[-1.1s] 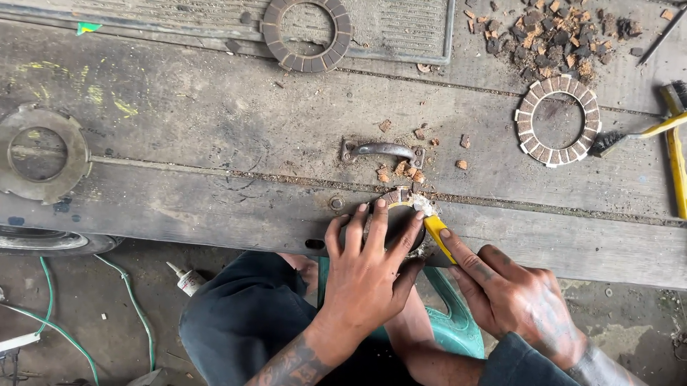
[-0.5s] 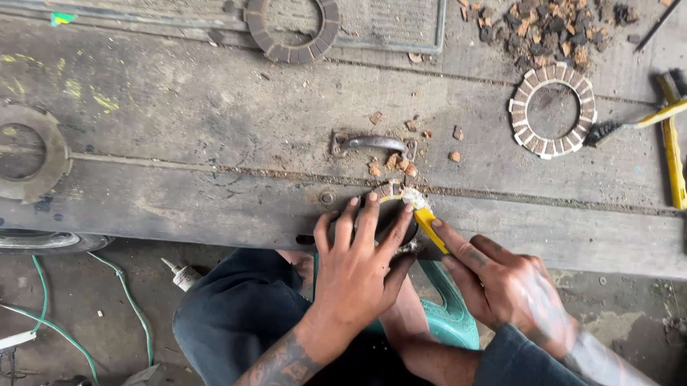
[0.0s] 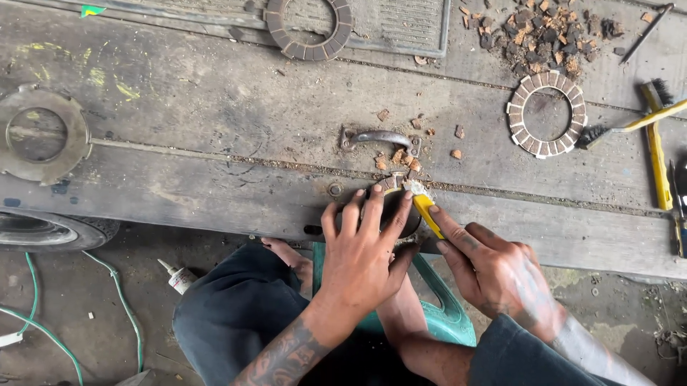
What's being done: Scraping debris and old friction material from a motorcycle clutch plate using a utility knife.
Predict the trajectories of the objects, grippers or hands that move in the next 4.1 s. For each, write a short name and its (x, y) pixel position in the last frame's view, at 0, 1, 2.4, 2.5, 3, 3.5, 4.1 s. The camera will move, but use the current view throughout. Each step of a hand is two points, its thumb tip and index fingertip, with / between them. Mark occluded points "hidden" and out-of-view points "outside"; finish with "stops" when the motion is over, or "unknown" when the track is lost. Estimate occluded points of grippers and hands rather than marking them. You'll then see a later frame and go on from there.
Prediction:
right hand: (444, 249)/(434, 206) (445, 247)/(438, 204) (433, 248)/(429, 203) (429, 246)/(425, 202) (445, 254)/(437, 209) (436, 245)/(429, 201) (437, 248)/(433, 203)

